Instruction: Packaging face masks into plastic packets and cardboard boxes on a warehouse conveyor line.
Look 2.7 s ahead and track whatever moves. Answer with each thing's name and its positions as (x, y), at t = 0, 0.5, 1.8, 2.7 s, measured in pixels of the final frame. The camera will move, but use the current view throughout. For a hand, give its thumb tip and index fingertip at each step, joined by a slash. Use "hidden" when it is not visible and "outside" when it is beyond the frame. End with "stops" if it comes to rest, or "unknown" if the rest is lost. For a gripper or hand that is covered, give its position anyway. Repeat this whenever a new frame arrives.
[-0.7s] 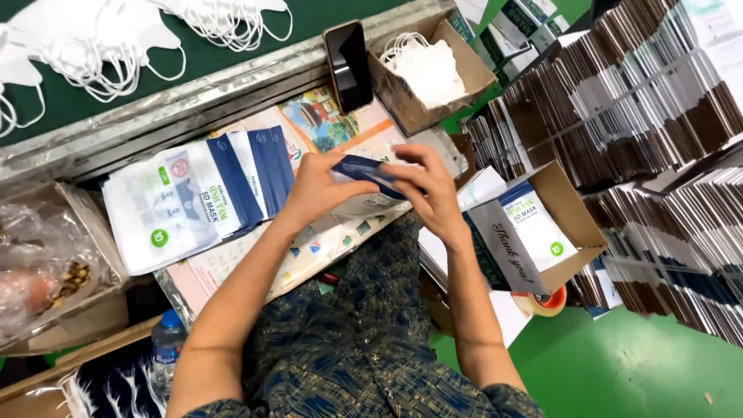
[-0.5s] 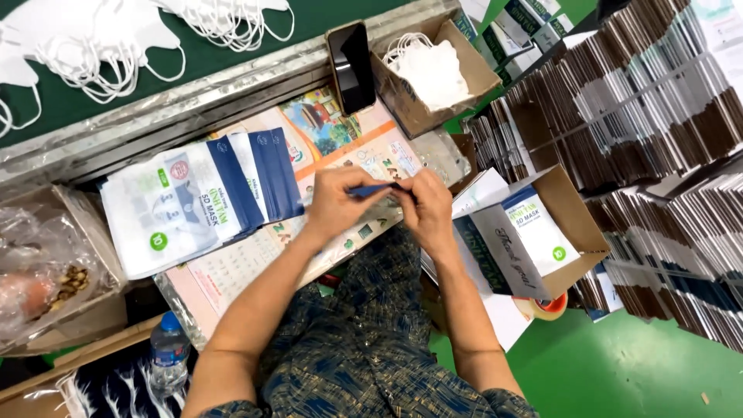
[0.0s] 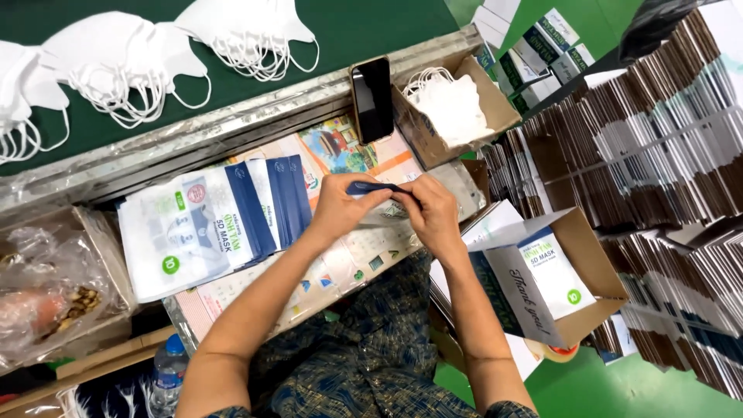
stack of white face masks: (247, 28) (247, 28) (361, 160) (332, 264)
left hand: (387, 194)/(384, 188) (388, 172)/(389, 165) (342, 169)/(345, 148) (330, 290)/(317, 258)
right hand: (399, 193)/(401, 189) (396, 173)/(397, 166) (402, 166)/(406, 124) (338, 280)/(345, 237)

